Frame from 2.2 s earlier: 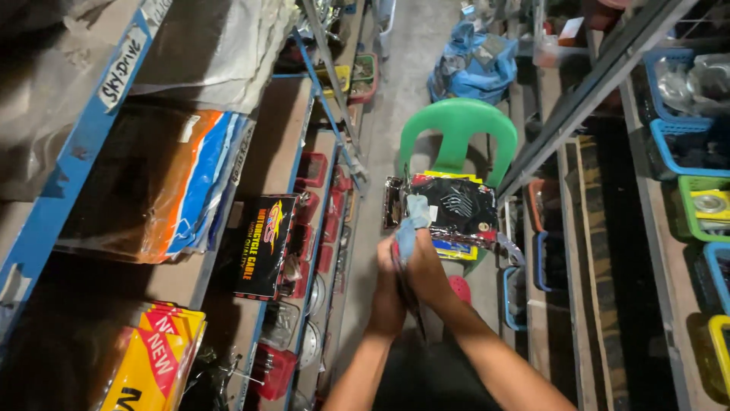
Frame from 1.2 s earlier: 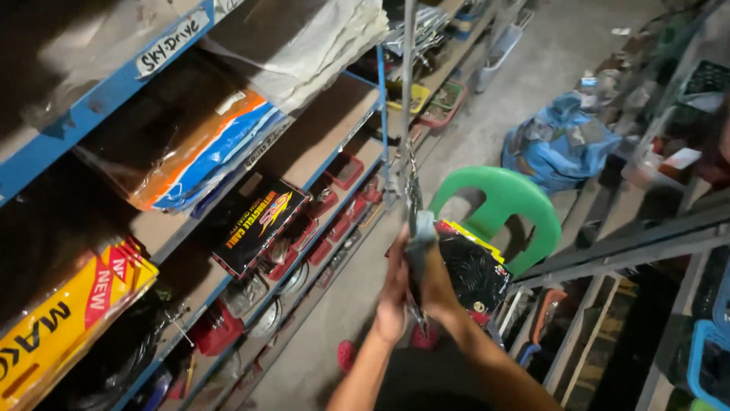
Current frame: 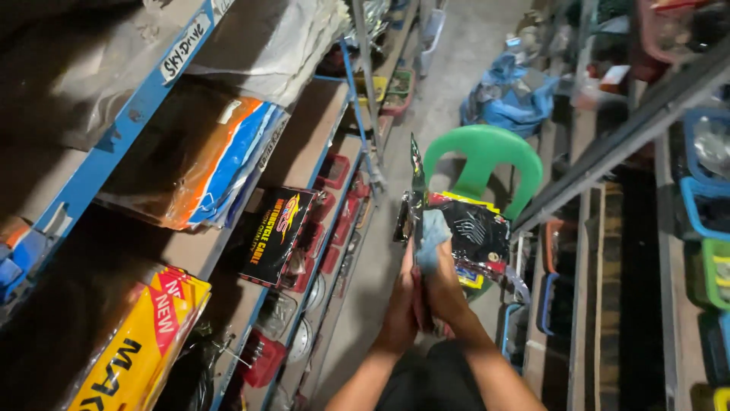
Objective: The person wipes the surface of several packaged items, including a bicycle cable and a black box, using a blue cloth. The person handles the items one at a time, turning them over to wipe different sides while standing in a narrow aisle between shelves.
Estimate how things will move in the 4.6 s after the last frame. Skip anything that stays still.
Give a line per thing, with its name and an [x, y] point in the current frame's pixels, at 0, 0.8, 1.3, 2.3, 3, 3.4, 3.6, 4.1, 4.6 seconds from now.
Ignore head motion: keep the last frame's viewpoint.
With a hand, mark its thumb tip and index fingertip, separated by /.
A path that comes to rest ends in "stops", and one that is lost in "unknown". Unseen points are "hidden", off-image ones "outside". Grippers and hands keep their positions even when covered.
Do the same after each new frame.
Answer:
light blue cloth: [431, 237] [448, 193] [463, 155] [392, 253] [403, 273] [425, 192] [435, 183] [412, 171] [394, 234]
black GRS cable packet: [419, 234] [435, 192] [455, 161] [391, 249] [400, 254] [439, 214] [436, 197] [435, 203] [409, 218]
left hand: [404, 267]/[416, 236] [423, 191]/[425, 168] [449, 177]/[459, 154] [360, 274]/[373, 253] [361, 277]/[381, 265] [415, 255]/[426, 230] [407, 226]/[408, 196] [424, 223]/[409, 194] [370, 223]/[374, 190]
right hand: [428, 249]/[422, 223] [450, 210]/[447, 186] [469, 168]/[452, 159] [396, 304]/[387, 266] [402, 326]/[397, 280] [429, 236]/[417, 198] [445, 225]/[432, 202] [432, 202]/[418, 172] [413, 284]/[387, 238]

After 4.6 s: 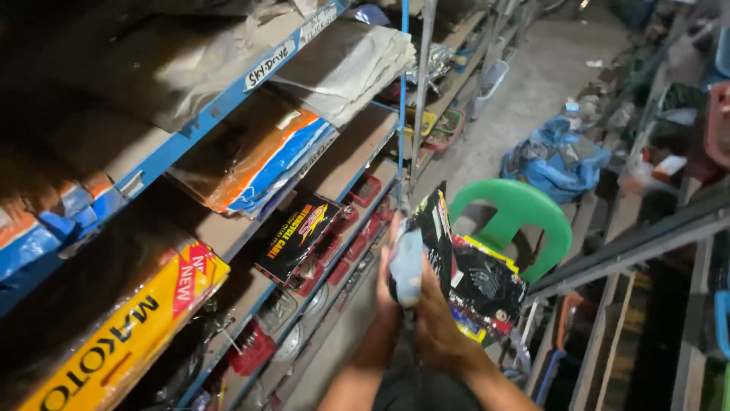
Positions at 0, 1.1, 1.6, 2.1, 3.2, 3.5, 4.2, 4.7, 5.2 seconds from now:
light blue cloth: [407, 264] [454, 263] [540, 218] [515, 214] [425, 271] [440, 265] [498, 238] [439, 263] [423, 318]
black GRS cable packet: [424, 253] [432, 302] [514, 272] [506, 246] [426, 282] [446, 263] [498, 243] [441, 248] [412, 302]
left hand: [388, 248]/[399, 219] [404, 301]/[432, 257] [522, 274]/[527, 225] [505, 232]/[519, 193] [402, 299]/[417, 274] [413, 256]/[435, 243] [450, 250]/[452, 229] [398, 264]/[416, 234] [373, 319]/[416, 261]
right hand: [413, 315]/[400, 266] [430, 295]/[458, 257] [517, 248]/[511, 241] [497, 259]/[497, 237] [426, 300]/[427, 270] [428, 302]/[450, 260] [492, 267]/[515, 230] [435, 279]/[448, 246] [414, 306]/[435, 262]

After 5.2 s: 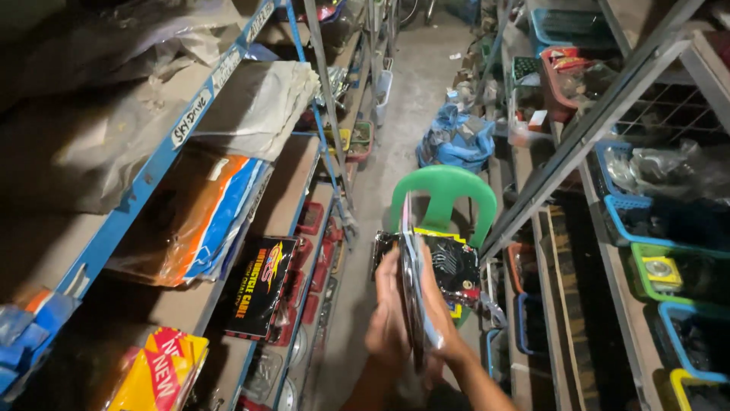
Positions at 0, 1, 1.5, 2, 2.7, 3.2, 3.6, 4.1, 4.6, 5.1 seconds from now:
light blue cloth: [424, 295] [455, 204] [436, 217] [398, 264] [396, 302] [437, 243] [455, 221] [432, 277] [405, 331] [415, 294]
black GRS cable packet: [411, 285] [449, 214] [440, 224] [443, 292] [407, 299] [466, 230] [489, 224] [442, 252] [412, 308] [409, 296]
left hand: [388, 313]/[397, 252] [451, 217]/[441, 182] [403, 232]/[406, 214] [397, 309]/[393, 264] [381, 329]/[375, 284] [428, 234]/[419, 193] [450, 232]/[439, 191] [404, 265]/[412, 242] [387, 328]/[383, 284] [404, 302]/[399, 249]
right hand: [413, 287]/[412, 246] [464, 211]/[445, 181] [458, 225]/[424, 197] [413, 266]/[403, 243] [392, 325]/[392, 286] [444, 227]/[433, 202] [457, 222]/[452, 188] [418, 278]/[419, 246] [394, 338]/[396, 287] [407, 298]/[413, 250]

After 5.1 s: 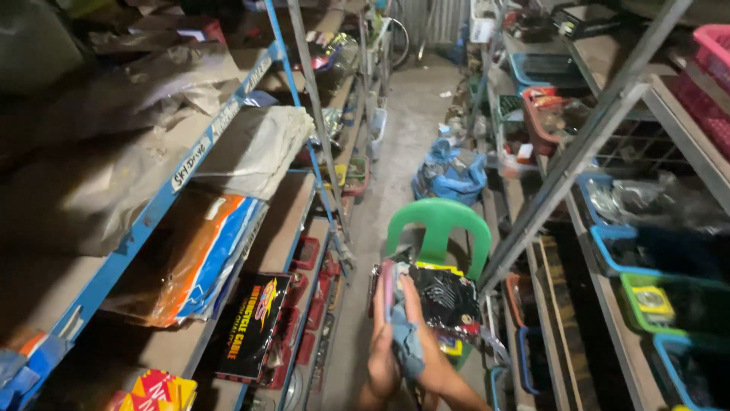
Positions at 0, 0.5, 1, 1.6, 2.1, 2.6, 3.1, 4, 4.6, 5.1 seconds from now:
light blue cloth: [403, 323] [433, 234] [422, 224] [387, 249] [389, 318] [399, 271] [436, 209] [402, 249] [396, 283] [438, 245]
black GRS cable packet: [396, 325] [432, 231] [438, 226] [395, 307] [399, 311] [404, 270] [438, 217] [397, 261] [400, 299] [429, 267]
left hand: [390, 332]/[385, 278] [413, 215]/[415, 194] [426, 243]/[405, 210] [382, 319]/[384, 277] [377, 349]/[387, 325] [383, 309]/[397, 286] [407, 246]/[413, 234] [382, 341]/[381, 325] [377, 317]/[389, 298] [421, 285]/[428, 247]
right hand: [395, 328]/[401, 279] [430, 232]/[429, 196] [425, 242]/[418, 210] [396, 282]/[389, 251] [395, 361]/[385, 330] [407, 306]/[393, 282] [443, 234]/[432, 218] [414, 275]/[394, 255] [406, 302]/[398, 290] [438, 258]/[441, 220]

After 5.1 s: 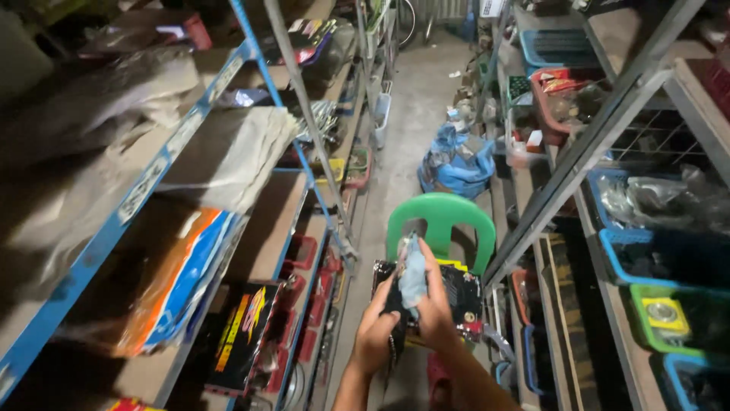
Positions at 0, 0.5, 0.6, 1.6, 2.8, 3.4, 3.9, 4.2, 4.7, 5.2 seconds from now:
light blue cloth: [413, 274] [465, 213] [465, 212] [395, 337] [502, 193] [457, 212] [434, 258] [433, 304] [431, 255] [442, 190]
black GRS cable packet: [403, 299] [448, 265] [458, 264] [338, 368] [404, 238] [434, 264] [403, 310] [395, 340] [406, 313] [427, 249]
left hand: [393, 320]/[403, 276] [421, 280]/[429, 244] [424, 275]/[432, 242] [331, 348]/[336, 336] [317, 233]/[332, 232] [436, 238]/[421, 236] [378, 285]/[379, 292] [375, 301]/[376, 316] [392, 281]/[393, 284] [403, 219]/[402, 231]
right hand: [411, 290]/[417, 245] [467, 212]/[450, 196] [459, 211]/[455, 198] [387, 332]/[393, 323] [474, 196]/[473, 204] [450, 210]/[456, 198] [423, 254]/[410, 233] [449, 303]/[401, 268] [419, 259]/[422, 261] [436, 197]/[438, 191]

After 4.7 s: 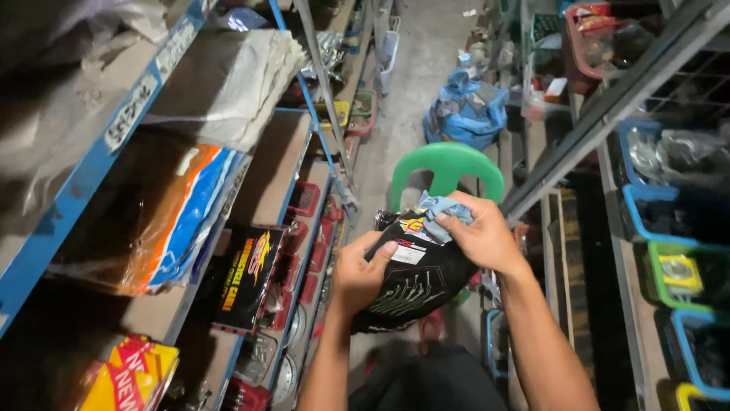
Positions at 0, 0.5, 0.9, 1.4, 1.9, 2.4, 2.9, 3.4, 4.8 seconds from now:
light blue cloth: [444, 213] [461, 139] [474, 140] [429, 221] [421, 233] [506, 187] [485, 134] [470, 148] [423, 215]
black GRS cable packet: [411, 274] [438, 206] [432, 208] [405, 274] [384, 300] [397, 239] [423, 206] [410, 211] [387, 209]
left hand: [398, 239]/[399, 242] [413, 171]/[411, 184] [395, 177]/[398, 190] [359, 241]/[363, 257] [351, 270]/[352, 290] [339, 213]/[348, 230] [359, 185]/[370, 200] [351, 184]/[358, 195] [381, 269]/[374, 254]
right hand: [429, 217]/[433, 219] [453, 147]/[456, 141] [463, 150]/[471, 147] [429, 225]/[417, 200] [414, 231]/[434, 253] [491, 196]/[504, 166] [469, 123]/[476, 148] [458, 137]/[463, 159] [393, 242]/[388, 197]

